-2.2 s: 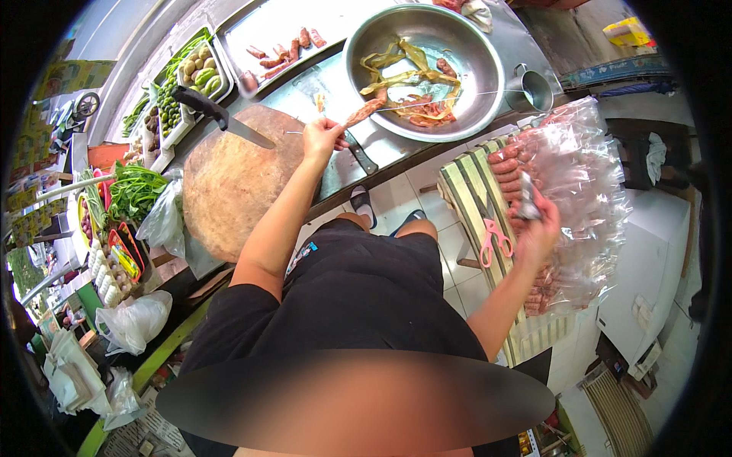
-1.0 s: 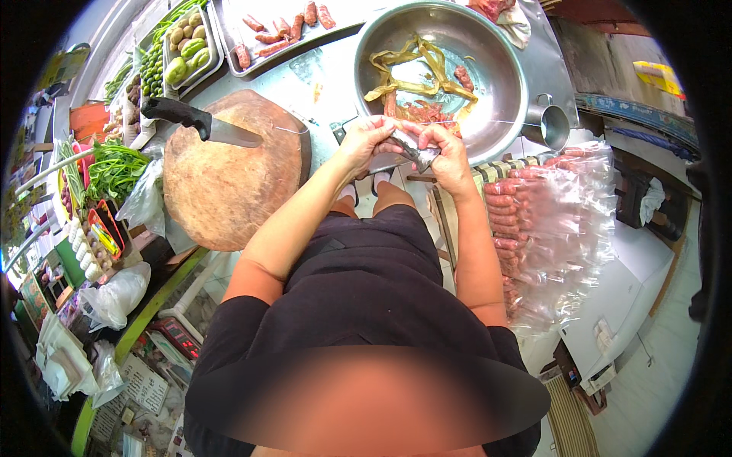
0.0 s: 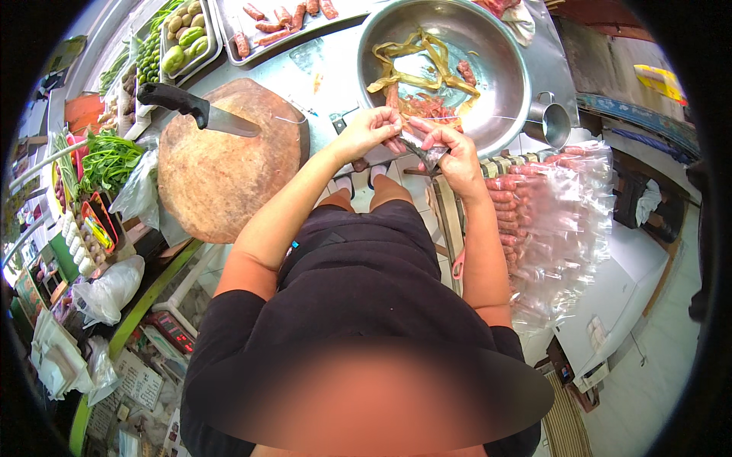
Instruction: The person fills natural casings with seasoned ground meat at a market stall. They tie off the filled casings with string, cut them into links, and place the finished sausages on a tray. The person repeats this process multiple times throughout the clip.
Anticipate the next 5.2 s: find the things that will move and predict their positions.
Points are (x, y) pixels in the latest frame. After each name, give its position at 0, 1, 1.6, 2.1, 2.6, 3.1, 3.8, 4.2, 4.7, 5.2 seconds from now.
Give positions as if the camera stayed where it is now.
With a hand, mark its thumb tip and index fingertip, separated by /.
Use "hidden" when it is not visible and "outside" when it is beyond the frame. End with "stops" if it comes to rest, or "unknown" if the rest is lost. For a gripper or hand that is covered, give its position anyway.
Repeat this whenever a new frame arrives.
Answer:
small metal stuffing funnel: (423, 153) (423, 151) (433, 144) (427, 106) (394, 102) (382, 80) (391, 88) stops
long meat-filled sausage casing: (392, 101) (394, 103) (399, 103) (402, 91) (415, 97) (393, 59) (423, 83) (406, 89) (417, 82) (418, 80)
left hand: (400, 125)/(401, 126) (403, 138)/(404, 138) (414, 135)/(414, 133) (431, 122)/(428, 85) (395, 103)/(391, 82) (385, 84)/(372, 55) (397, 86)/(388, 68) (387, 84)/(380, 66) stops
right hand: (435, 154)/(426, 147) (432, 159)/(417, 131) (433, 148)/(431, 140) (425, 110)/(417, 109) (440, 78)/(446, 67) (398, 95)/(389, 87) (436, 75)/(442, 70) (425, 82)/(420, 71) (452, 74)/(453, 71) (464, 69)/(462, 61)

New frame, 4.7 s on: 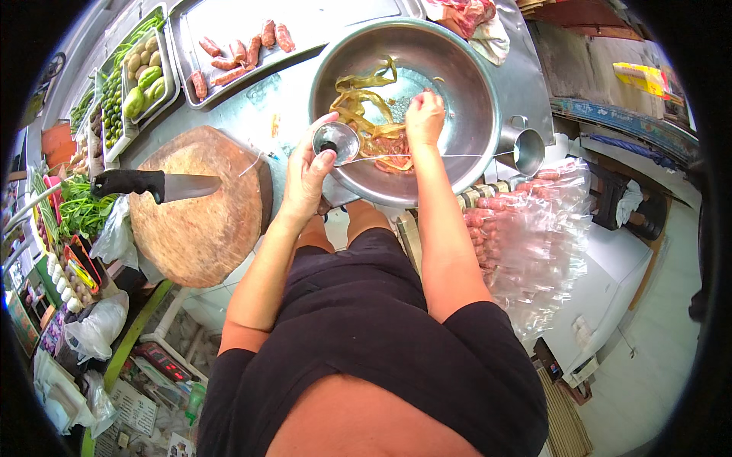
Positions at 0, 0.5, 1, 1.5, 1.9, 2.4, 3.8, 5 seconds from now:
small metal stuffing funnel: (335, 143) (337, 144) (322, 132) (383, 109) (395, 99) (387, 122) (420, 147) (433, 173)
long meat-filled sausage casing: (371, 136) (371, 134) (344, 150) (384, 155) (379, 171) (372, 199) (392, 210) (385, 217)
small lump of ground meat: (427, 101) (429, 96) (433, 100) (438, 93) (413, 160) hidden hidden hidden
left hand: (334, 149)/(333, 116) (335, 150)/(337, 116) (318, 134)/(325, 105) (387, 119)/(378, 89) (399, 136)/(396, 66) (399, 145)/(413, 71) (419, 173)/(443, 111) (432, 185)/(453, 124)
right hand: (417, 102)/(418, 99) (431, 96)/(428, 86) (434, 110)/(427, 94) (441, 98)/(444, 66) (415, 132)/(418, 102) (380, 198)/(399, 142) (412, 151)/(417, 150) (421, 162)/(424, 167)

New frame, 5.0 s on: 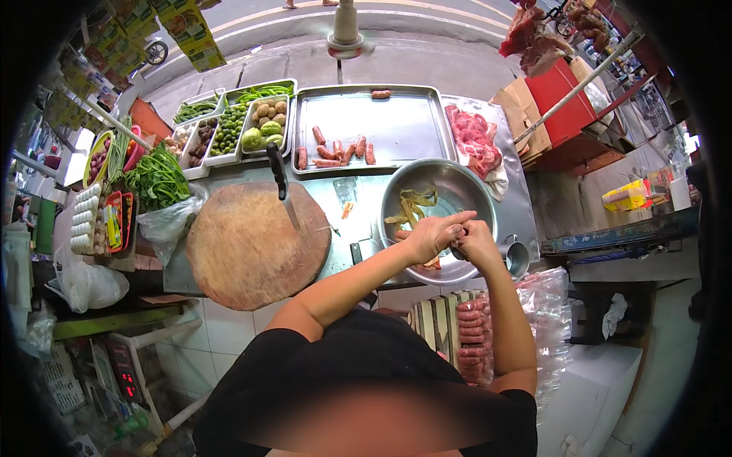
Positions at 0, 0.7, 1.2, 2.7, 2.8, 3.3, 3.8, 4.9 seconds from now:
small metal stuffing funnel: (457, 236) (456, 237) (459, 230) (444, 179) (450, 183) (445, 195) hidden (459, 207)
long meat-filled sausage casing: (428, 258) (444, 254) (442, 254) (424, 214) (419, 217) (426, 232) (433, 238) (432, 225)
left hand: (460, 228)/(470, 211) (454, 224)/(466, 215) (457, 221)/(468, 210) (433, 155)/(459, 170) (442, 157)/(461, 170) (452, 176)/(464, 175) (447, 191)/(456, 184) (445, 219)/(446, 203)
right hand: (451, 233)/(451, 239) (454, 244)/(454, 248) (447, 235)/(451, 233) (473, 181)/(467, 187) (462, 184)/(460, 187) (446, 194)/(446, 194) (442, 204)/(442, 200) (459, 205)/(461, 206)

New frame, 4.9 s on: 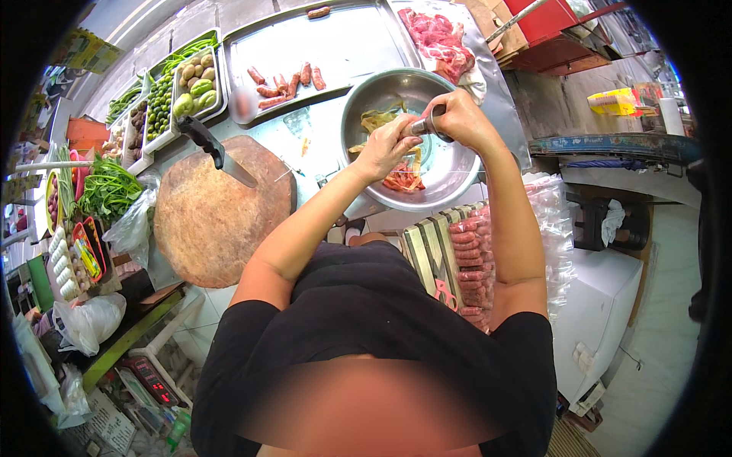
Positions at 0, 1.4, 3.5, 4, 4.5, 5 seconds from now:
small metal stuffing funnel: (431, 123) (441, 147) (433, 118) (455, 118) (408, 155) (416, 159)
long meat-filled sausage casing: (403, 149) (408, 165) (402, 160) (400, 150) (368, 138) (323, 145)
left hand: (417, 140)/(416, 120) (420, 152)/(424, 138) (418, 132)/(420, 124) (413, 132)/(414, 121) (363, 103)/(372, 117) (250, 106)/(278, 119)
right hand: (431, 122)/(434, 122) (460, 191)/(440, 164) (438, 126)/(443, 127) (471, 114)/(457, 121) (409, 152)/(412, 154) (337, 177)/(337, 161)

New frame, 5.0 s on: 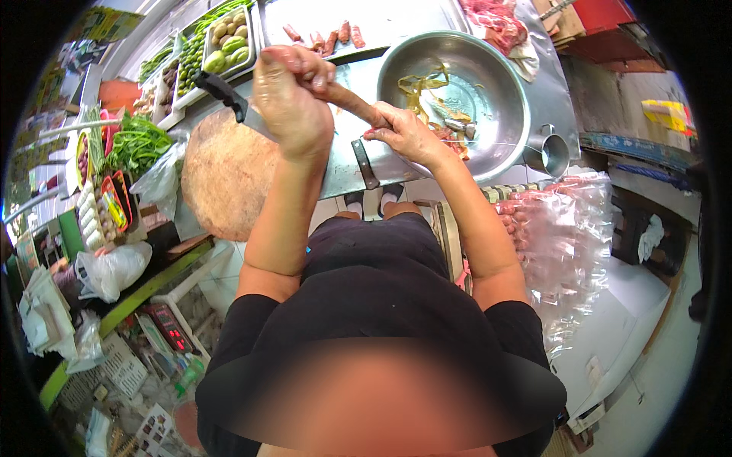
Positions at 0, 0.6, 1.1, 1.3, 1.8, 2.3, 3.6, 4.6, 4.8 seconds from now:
long meat-filled sausage casing: (347, 101) (243, 212) (251, 193) (255, 183) (244, 187) stops
thin white string: (420, 140) (420, 140) (332, 128) (329, 126) (327, 133) (327, 114) (363, 119) (441, 149) (424, 144)
left hand: (257, 56)/(291, 70) (129, 223)/(147, 230) (177, 164)/(187, 166) (196, 155)/(193, 154) (305, 148)/(306, 140) (287, 136)/(302, 128) (335, 144)/(331, 129) (343, 171)/(335, 137) (349, 176)/(345, 144)
right hand: (366, 137)/(368, 120) (329, 190)/(327, 186) (326, 133)/(330, 121) (328, 132)/(334, 131) (312, 140)/(312, 131) (310, 137)/(319, 119) (342, 123)/(350, 133) (344, 128)/(340, 124) (370, 54)/(352, 49)

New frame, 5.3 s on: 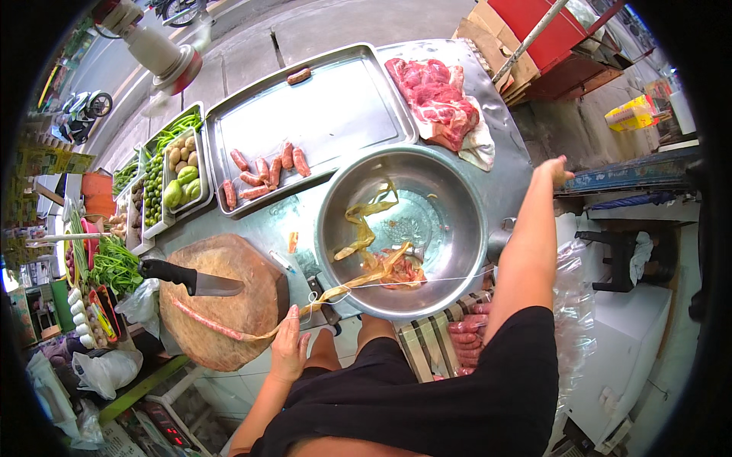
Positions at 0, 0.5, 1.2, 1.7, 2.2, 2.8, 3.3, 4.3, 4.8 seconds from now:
long meat-filled sausage casing: (220, 329) (220, 329) (220, 329) (216, 327) (223, 320) (191, 385) (188, 379) (215, 398) (205, 376)
thin white string: (383, 284) (376, 287) (314, 293) (266, 335) (263, 341) (203, 365) (193, 363) (219, 376) (222, 355)
left hand: (308, 334)/(296, 308) (309, 335)/(297, 307) (312, 310)/(305, 281) (225, 320)/(231, 318) (197, 299)/(188, 297) (212, 364)/(190, 351) (204, 373)/(188, 348) (207, 371)/(231, 370) (185, 345)/(202, 345)
right hand: (560, 152)/(567, 171) (449, 73)/(447, 79) (319, 293)/(310, 278) (275, 332)/(266, 330) (264, 340)/(261, 326) (203, 383)/(180, 369) (196, 371)/(192, 366) (214, 370)/(210, 369) (244, 359)/(243, 351)

